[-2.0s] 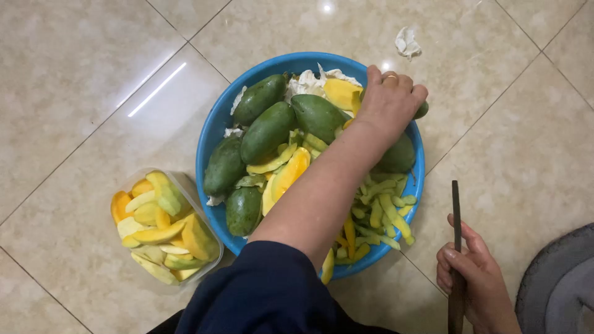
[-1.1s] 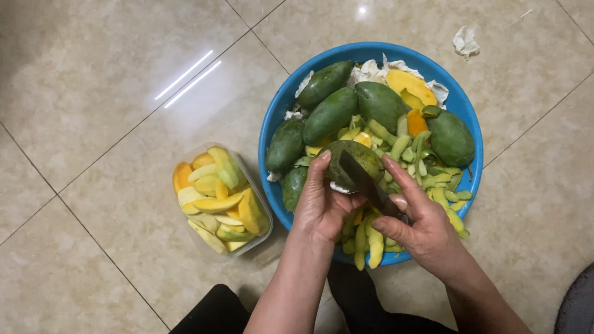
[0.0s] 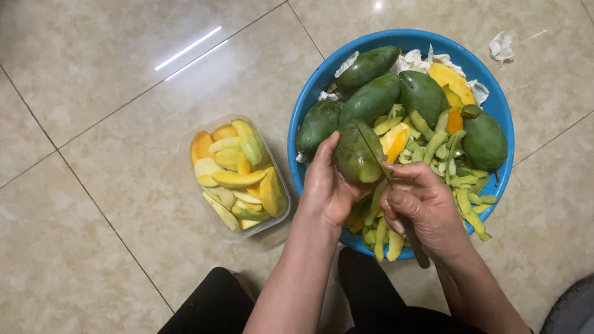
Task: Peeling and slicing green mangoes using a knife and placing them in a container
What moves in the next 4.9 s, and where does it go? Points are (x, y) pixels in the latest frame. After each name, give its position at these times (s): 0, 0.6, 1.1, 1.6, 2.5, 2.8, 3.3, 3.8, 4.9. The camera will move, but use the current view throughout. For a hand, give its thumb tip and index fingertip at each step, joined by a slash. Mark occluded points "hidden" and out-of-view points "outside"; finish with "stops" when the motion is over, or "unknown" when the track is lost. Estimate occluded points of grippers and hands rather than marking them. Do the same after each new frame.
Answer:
green mango: (357, 153) (359, 156) (369, 165) (358, 164) (365, 162) (380, 176) (366, 166) (387, 197) (363, 158)
dark-bladed knife with wooden handle: (392, 186) (387, 195) (383, 174) (397, 174) (401, 177) (407, 144) (409, 180) (414, 155) (408, 211)
left hand: (337, 131)/(349, 138) (337, 136)/(343, 132) (350, 143)/(359, 143) (346, 136)/(347, 138) (355, 140)/(356, 137) (375, 158)/(374, 148) (357, 150)/(362, 142) (385, 186)/(396, 172) (345, 136)/(361, 138)
right hand: (391, 191)/(391, 168) (379, 214)/(398, 164) (377, 193)/(393, 143) (387, 189)/(397, 137) (395, 193)/(405, 145) (410, 143)/(399, 120) (407, 198)/(416, 153) (414, 147)/(392, 131) (394, 230)/(413, 172)

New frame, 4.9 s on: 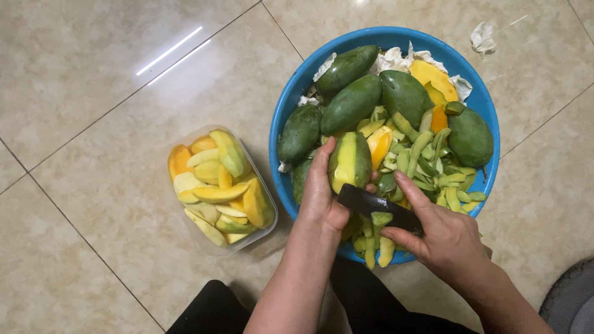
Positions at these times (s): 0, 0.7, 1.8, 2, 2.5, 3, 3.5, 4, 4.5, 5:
green mango: (350, 163) (357, 167) (373, 191) (388, 196) (351, 162) (352, 165) (355, 168) (366, 177) (373, 188) (359, 172)
dark-bladed knife with wooden handle: (399, 216) (400, 196) (411, 182) (416, 184) (400, 225) (389, 198) (398, 205) (395, 175) (406, 176) (429, 218)
left hand: (330, 142)/(347, 141) (340, 148)/(349, 143) (374, 175)/(372, 160) (385, 182)/(400, 159) (331, 145)/(344, 136) (335, 147)/(346, 136) (341, 148)/(341, 142) (353, 156)/(351, 149) (364, 171)/(367, 158) (335, 152)/(354, 141)
right hand: (386, 235)/(401, 175) (395, 220)/(402, 165) (401, 155)/(380, 142) (419, 151)/(401, 172) (388, 250)/(417, 171) (379, 216)/(402, 154) (394, 225)/(402, 167) (392, 170)/(382, 140) (408, 147)/(384, 162) (413, 213)/(444, 147)

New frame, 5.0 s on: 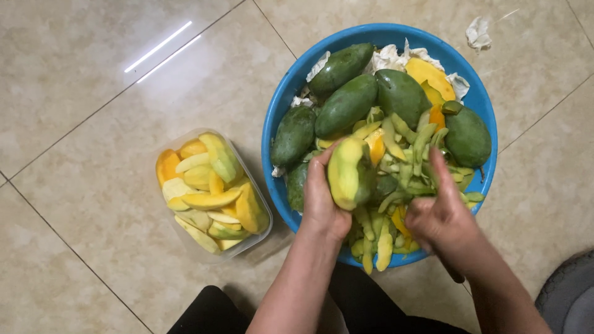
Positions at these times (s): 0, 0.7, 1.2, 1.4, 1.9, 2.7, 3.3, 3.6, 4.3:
green mango: (351, 173) (352, 171) (351, 177) (358, 182) (370, 190) (350, 168) (354, 169) (347, 168) (351, 172)
dark-bladed knife with wooden handle: (422, 218) (387, 208) (380, 187) (381, 175) (388, 162) (387, 229) (388, 207) (391, 214) (391, 203)
left hand: (327, 153)/(346, 141) (330, 153)/(344, 151) (333, 158)/(339, 149) (342, 159)/(343, 150) (351, 166)/(359, 161) (326, 152)/(343, 149) (332, 157)/(345, 155) (322, 151)/(338, 147) (330, 156)/(341, 147)
right hand: (406, 214)/(435, 146) (378, 231)/(390, 177) (373, 207)/(376, 160) (379, 185)/(376, 150) (390, 161)/(376, 149) (387, 259)/(387, 187) (382, 232)/(387, 177) (387, 240)/(388, 184) (385, 226)/(382, 176)

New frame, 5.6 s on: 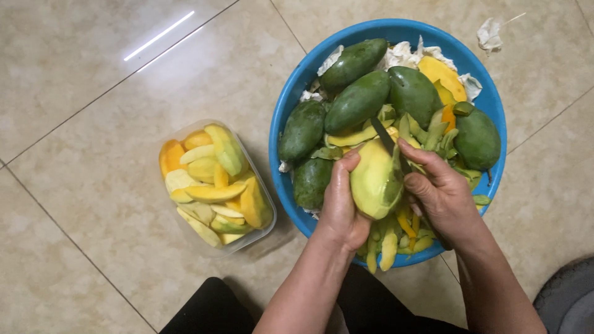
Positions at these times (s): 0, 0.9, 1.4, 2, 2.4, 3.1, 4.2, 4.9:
green mango: (376, 178) (386, 190) (372, 167) (372, 161) (384, 171) (375, 171) (394, 177) (382, 188)
dark-bladed knife with wooden handle: (401, 163) (430, 163) (440, 185) (413, 234) (412, 227) (405, 220) (426, 195) (414, 183)
left hand: (356, 152)/(368, 143) (370, 165)/(382, 160) (365, 144)/(364, 142) (367, 136)/(370, 140) (378, 144)/(377, 148) (366, 144)/(368, 149) (390, 146)/(383, 147) (372, 162)/(375, 155)
right hand: (407, 176)/(402, 140) (438, 142)/(421, 147) (440, 168)/(421, 153) (397, 251)/(409, 192) (396, 242)/(407, 189) (388, 236)/(395, 197) (416, 217)/(416, 162) (403, 198)/(405, 155)

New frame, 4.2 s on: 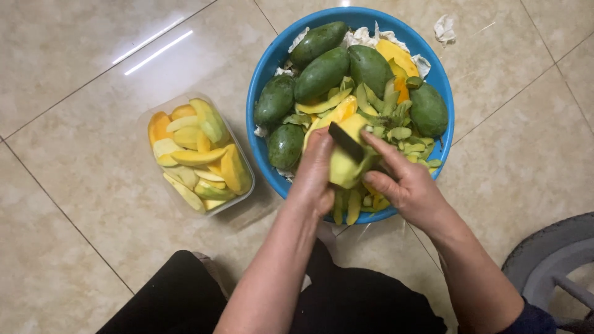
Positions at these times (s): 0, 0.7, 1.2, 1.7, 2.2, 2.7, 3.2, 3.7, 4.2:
green mango: (348, 153) (336, 160) (333, 159) (325, 155) (326, 151) (333, 147) (329, 142) (329, 142) (329, 154)
dark-bladed knife with wooden handle: (368, 160) (360, 152) (355, 145) (377, 193) (357, 198) (363, 186) (359, 175) (359, 175) (353, 155)
left hand: (340, 124)/(340, 130) (324, 136)/(330, 134) (323, 135)/(336, 144) (314, 133)/(326, 141) (315, 129)/(329, 139) (321, 130)/(333, 134) (317, 123)/(326, 127) (312, 122)/(314, 129) (318, 130)/(319, 133)
right hand: (359, 177)/(360, 134) (351, 166)/(351, 129) (356, 147)/(354, 123) (369, 175)/(359, 151) (348, 213)/(349, 168) (350, 197)/(351, 157) (351, 192)/(350, 148) (349, 185)/(355, 137) (343, 170)/(345, 128)

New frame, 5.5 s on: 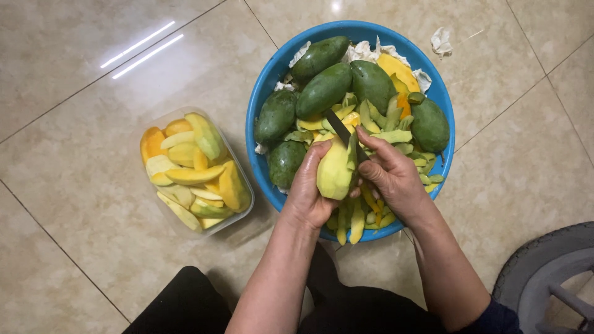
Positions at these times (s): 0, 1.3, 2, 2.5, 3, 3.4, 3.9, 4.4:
green mango: (336, 167) (336, 154) (338, 149) (340, 147) (350, 162) (339, 154) (339, 156) (344, 160)
dark-bladed knife with wooden handle: (362, 156) (371, 190) (366, 171) (374, 175) (378, 139) (389, 191) (373, 204) (367, 166)
left hand: (326, 138)/(341, 147) (325, 131)/(336, 135) (330, 130)/(334, 128) (330, 129)/(331, 120) (342, 144)/(347, 136) (327, 138)/(336, 139) (326, 138)/(338, 139) (332, 140)/(333, 126)
right hand: (361, 166)/(358, 133) (373, 213)/(378, 162) (356, 183)/(359, 145) (367, 189)/(370, 148) (371, 153)/(371, 130) (381, 195)/(379, 156) (365, 221)/(375, 173) (354, 176)/(360, 132)

